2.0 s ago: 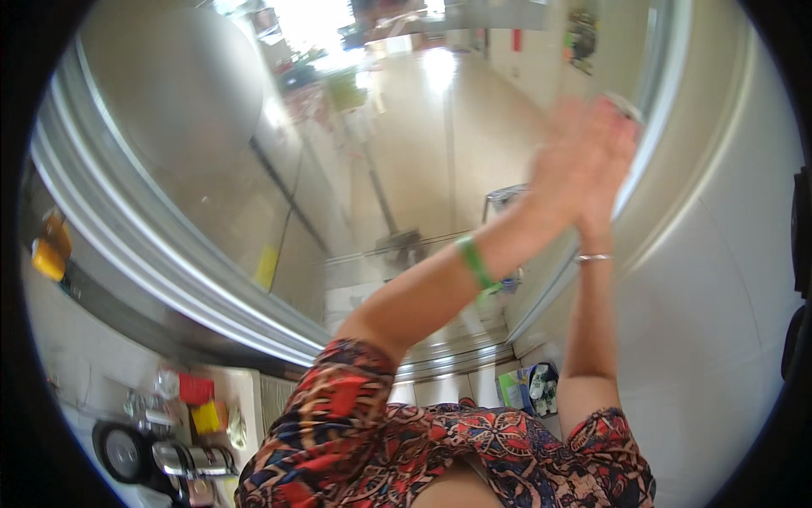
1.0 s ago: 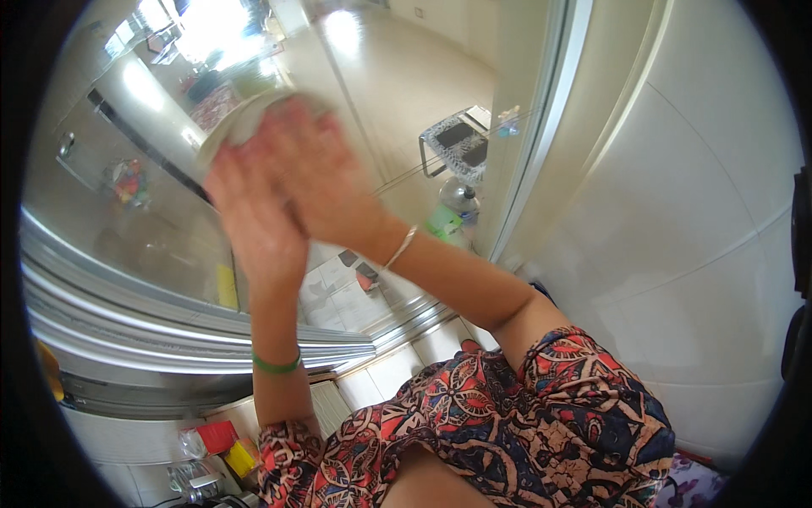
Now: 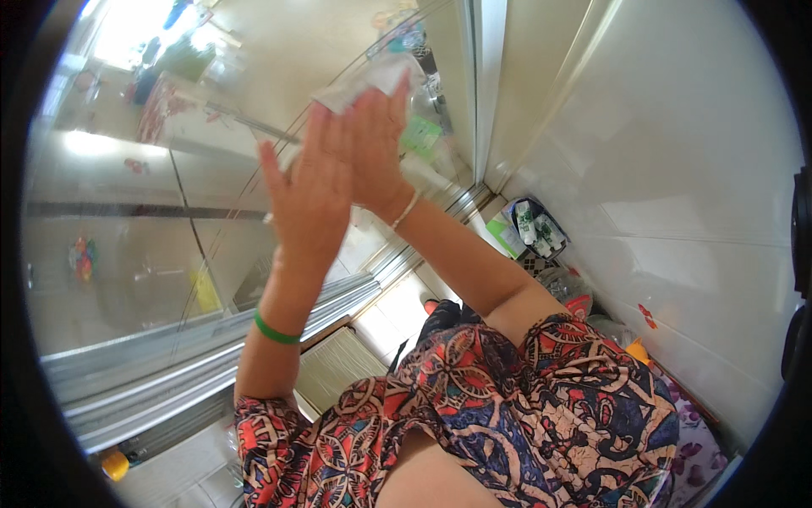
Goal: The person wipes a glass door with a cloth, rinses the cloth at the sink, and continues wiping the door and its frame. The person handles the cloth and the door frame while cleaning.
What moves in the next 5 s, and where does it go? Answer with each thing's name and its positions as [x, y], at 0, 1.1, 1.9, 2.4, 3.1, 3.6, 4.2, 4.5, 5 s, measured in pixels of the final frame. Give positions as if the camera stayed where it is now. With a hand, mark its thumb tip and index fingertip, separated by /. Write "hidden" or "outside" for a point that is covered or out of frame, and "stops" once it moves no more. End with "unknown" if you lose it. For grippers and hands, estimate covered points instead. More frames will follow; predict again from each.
white cleaning cloth: [364, 86] [416, 56] [341, 209] [427, 161] [483, 109] [321, 228] [334, 199] [456, 106] [398, 193]
left hand: [329, 161]/[339, 117] [385, 139]/[399, 90] [324, 250]/[339, 217] [413, 199]/[425, 165] [447, 195]/[436, 146] [384, 275]/[362, 265] [405, 282]/[398, 271] [428, 274]/[416, 265] [436, 254]/[425, 248]
right hand: [319, 146]/[323, 98] [383, 93]/[403, 53] [300, 242]/[327, 207] [403, 167]/[425, 154] [482, 69]/[463, 72] [316, 211]/[305, 219] [331, 169]/[289, 193] [496, 76]/[476, 105] [390, 175]/[383, 193]

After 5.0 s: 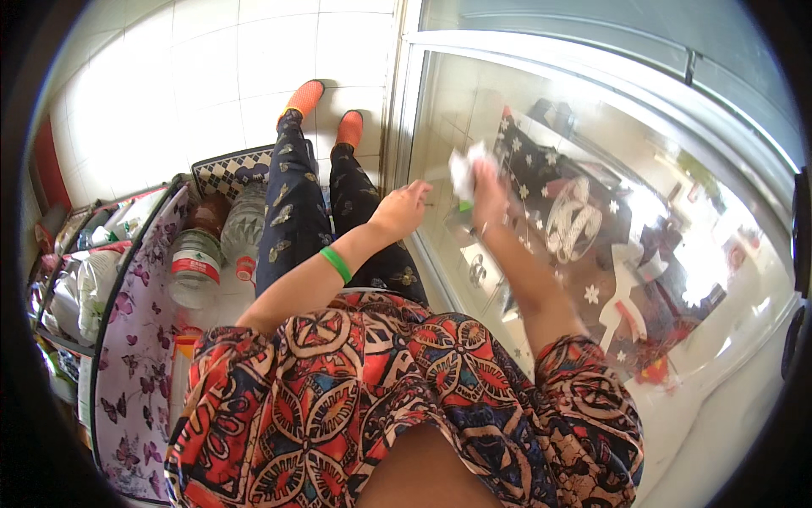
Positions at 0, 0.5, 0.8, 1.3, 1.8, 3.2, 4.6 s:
white cleaning cloth: [468, 169] [497, 119] [492, 174] [489, 208] [489, 188] [528, 76] [540, 65]
left hand: [418, 201]/[426, 189] [447, 215]/[460, 181] [444, 233]/[453, 200] [417, 201]/[419, 168] [423, 195]/[426, 164] [411, 183]/[413, 162] [504, 126]/[507, 100]
right hand: [486, 181]/[479, 159] [500, 137]/[503, 120] [504, 174]/[498, 151] [499, 216]/[488, 192] [494, 216]/[483, 194] [554, 85]/[544, 61] [563, 79]/[562, 50]

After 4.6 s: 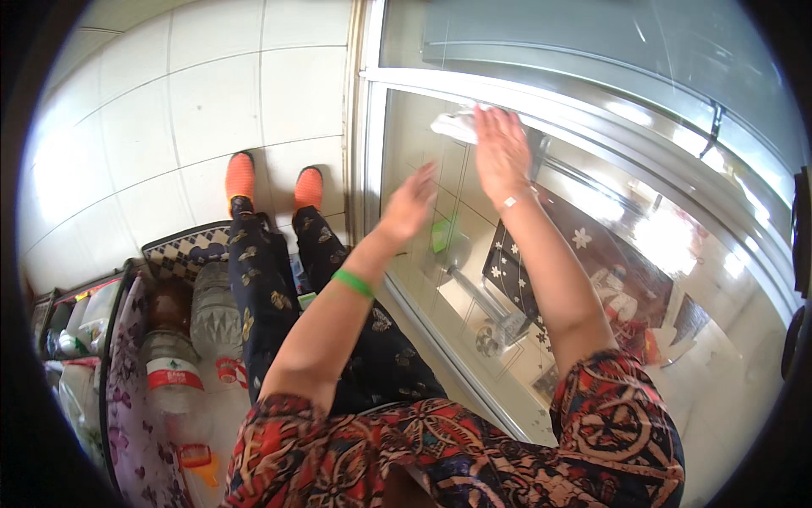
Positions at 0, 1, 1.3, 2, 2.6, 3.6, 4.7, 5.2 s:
white cleaning cloth: [462, 124] [589, 181] [603, 186] [546, 139] [416, 90] [410, 92] [417, 97] [431, 99]
left hand: [432, 192]/[431, 164] [575, 201]/[577, 170] [584, 219]/[596, 188] [485, 167]/[515, 126] [386, 118]/[400, 97] [396, 118]/[409, 98] [409, 127]/[413, 102] [408, 152]/[430, 119]
right hand: [485, 135]/[482, 105] [541, 201]/[579, 178] [576, 198]/[608, 193] [526, 130]/[549, 128] [395, 100]/[410, 86] [396, 103]/[415, 91] [409, 107]/[429, 93] [428, 107]/[451, 100]

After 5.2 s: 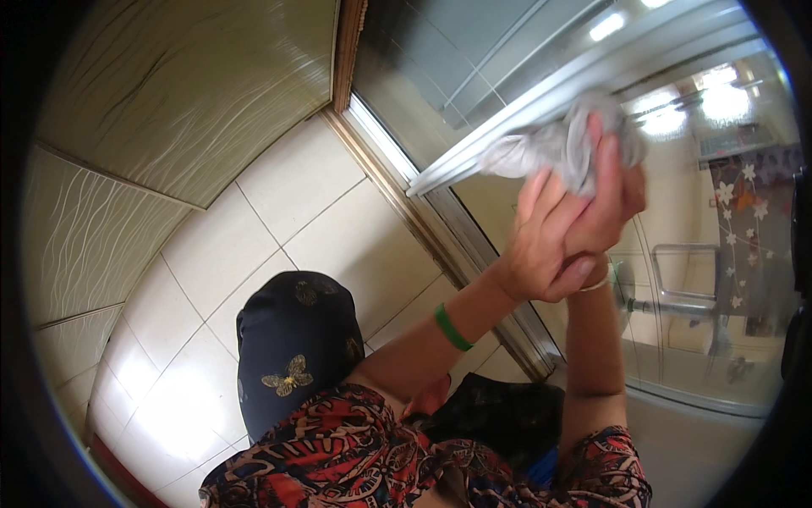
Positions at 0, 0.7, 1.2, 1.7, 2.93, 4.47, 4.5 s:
white cleaning cloth: [565, 146] [419, 130] [468, 54] [443, 105] [383, 58] [576, 279] [594, 283]
left hand: [590, 257]/[587, 179] [400, 166]/[416, 145] [470, 108]/[467, 65] [422, 145]/[435, 116] [355, 87]/[380, 73] [550, 315]/[572, 284] [563, 318]/[588, 288]
right hand: [568, 163]/[602, 121] [415, 165]/[407, 132] [475, 95]/[465, 53] [447, 144]/[441, 105] [365, 78]/[363, 60] [561, 301]/[568, 279] [574, 305]/[583, 284]

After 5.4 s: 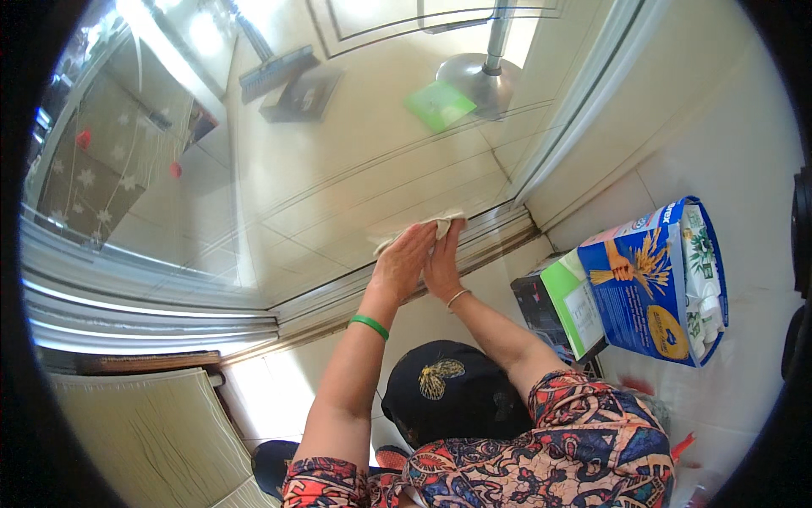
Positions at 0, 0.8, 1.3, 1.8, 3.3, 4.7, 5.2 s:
white cleaning cloth: [425, 229] [521, 148] [449, 40] [553, 86] [410, 246] [112, 201] hidden
left hand: [420, 258]/[429, 231] [463, 197]/[491, 162] [365, 164]/[394, 96] [498, 144]/[531, 102] [393, 271]/[409, 250] [117, 231]/[64, 234] unknown
right hand: [420, 246]/[447, 217] [468, 155]/[505, 137] [399, 80]/[440, 6] [512, 87]/[570, 76] [381, 261]/[395, 239] [161, 174]/[103, 116] unknown

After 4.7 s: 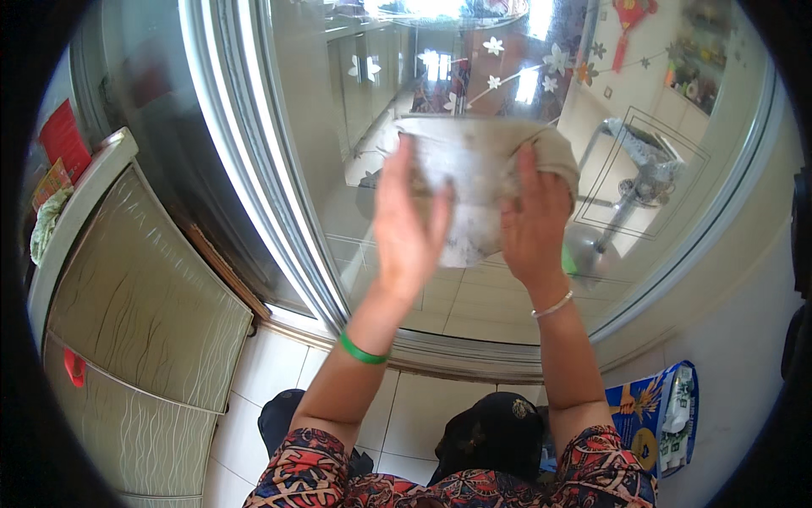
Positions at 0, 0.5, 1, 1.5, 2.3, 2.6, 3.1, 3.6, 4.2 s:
white cleaning cloth: [476, 178] [500, 39] [487, 105] [465, 30] outside hidden hidden hidden [739, 33]
left hand: [447, 187]/[407, 139] [480, 38]/outside [406, 143]/[425, 104] [398, 44]/[416, 15] outside unknown
right hand: [505, 197]/[523, 151] [532, 56]/outside [567, 111]/[539, 84] [555, 59]/[547, 37] outside unknown

